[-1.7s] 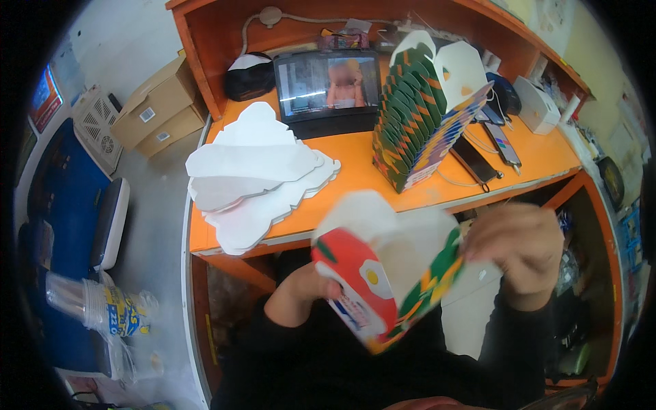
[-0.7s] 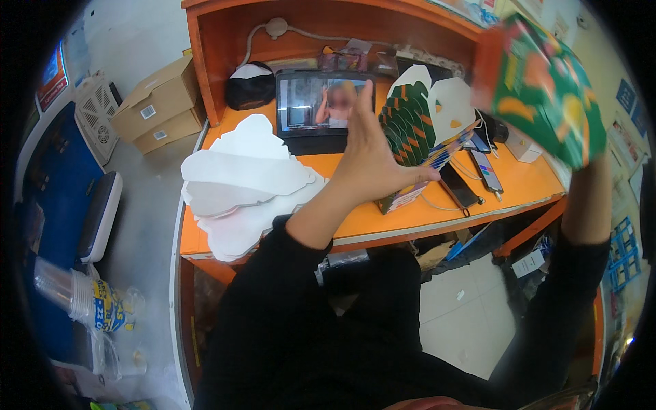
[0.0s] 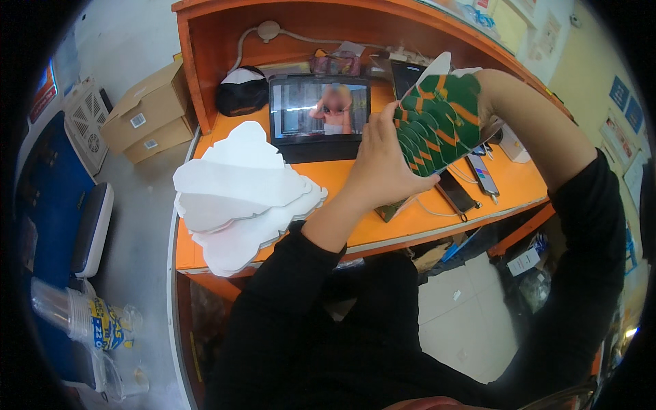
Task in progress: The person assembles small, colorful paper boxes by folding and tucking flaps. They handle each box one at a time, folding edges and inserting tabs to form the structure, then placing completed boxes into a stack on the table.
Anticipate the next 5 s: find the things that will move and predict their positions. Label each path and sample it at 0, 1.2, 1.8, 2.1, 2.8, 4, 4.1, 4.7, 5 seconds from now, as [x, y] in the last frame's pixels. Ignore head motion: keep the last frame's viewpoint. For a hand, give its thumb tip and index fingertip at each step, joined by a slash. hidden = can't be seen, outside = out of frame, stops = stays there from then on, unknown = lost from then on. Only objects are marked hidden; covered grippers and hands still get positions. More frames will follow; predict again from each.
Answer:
colorful printed paper box: [451, 100] [440, 109] stops
colorful printed paper box: [240, 177] [240, 177] [221, 203] [225, 188] [384, 304] [377, 333] [379, 334] stops
left hand: [431, 177]/[396, 102] [366, 298]/[373, 288] [354, 322]/[362, 297] [351, 326]/[359, 300] [350, 337]/[359, 306] [363, 317]/[367, 310] [364, 320]/[368, 312] [367, 319]/[373, 313] [373, 325]/[379, 314]
right hand: [452, 116]/[447, 109] [261, 210]/[252, 187] [261, 214]/[268, 209] [267, 200]/[276, 202] [418, 265]/[427, 253] [372, 309]/[358, 294] [370, 314]/[357, 297] [374, 310]/[363, 296] [387, 314]/[374, 292]

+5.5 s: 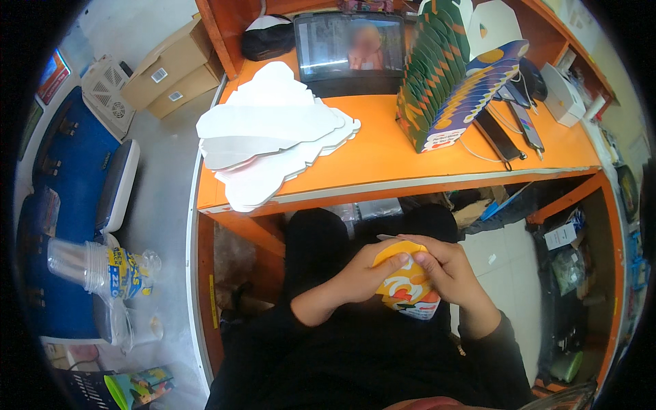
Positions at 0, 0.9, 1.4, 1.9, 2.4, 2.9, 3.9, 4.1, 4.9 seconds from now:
colorful printed paper box: [407, 280] [417, 237] [406, 261] [399, 254] [395, 247] [393, 246] [394, 280] [394, 280] [389, 264]
left hand: [406, 260]/[414, 249] [389, 283]/[394, 251] [375, 300]/[411, 285] [390, 263]/[395, 248] [383, 247]/[387, 224] [396, 262]/[397, 236] [394, 305]/[408, 285] [394, 306]/[407, 294] [389, 258]/[397, 255]
right hand: [414, 257]/[403, 238] [431, 244]/[465, 191] [402, 297]/[401, 274] [420, 276]/[432, 272] [424, 289]/[432, 261] [419, 274]/[433, 266] [409, 277]/[427, 237] [403, 282]/[416, 240] [415, 273]/[422, 271]

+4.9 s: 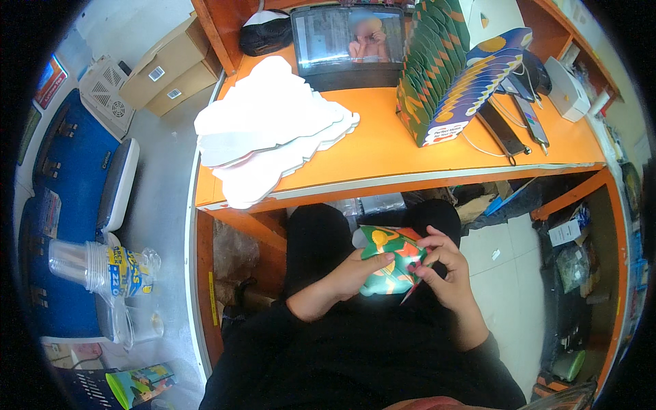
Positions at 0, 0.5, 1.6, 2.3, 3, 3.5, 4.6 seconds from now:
colorful printed paper box: [391, 260] [391, 248] [399, 294] [384, 288] [386, 289] [383, 266] [398, 234]
left hand: [390, 254]/[399, 251] [398, 258]/[406, 251] [387, 291]/[409, 286] [393, 287]/[395, 277] [392, 297]/[397, 279] [395, 256]/[394, 253] [383, 265]/[339, 186]
right hand: [416, 270]/[423, 268] [408, 273]/[423, 264] [422, 271]/[411, 254] [397, 281]/[395, 260] [411, 277]/[400, 255] [386, 298]/[400, 237] [425, 267]/[425, 196]

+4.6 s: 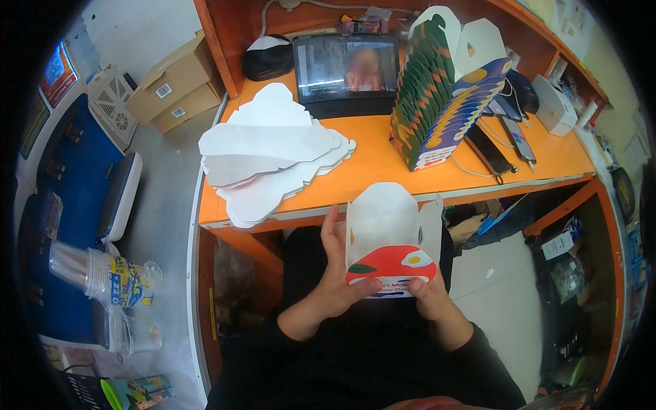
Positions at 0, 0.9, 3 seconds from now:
colorful printed paper box: [393, 251] [418, 316] [468, 54]
left hand: [379, 279]/[337, 208] [381, 240]/[433, 277] [467, 129]/[419, 56]
right hand: [418, 279]/[417, 217] [438, 334]/[424, 322] [478, 107]/[484, 94]

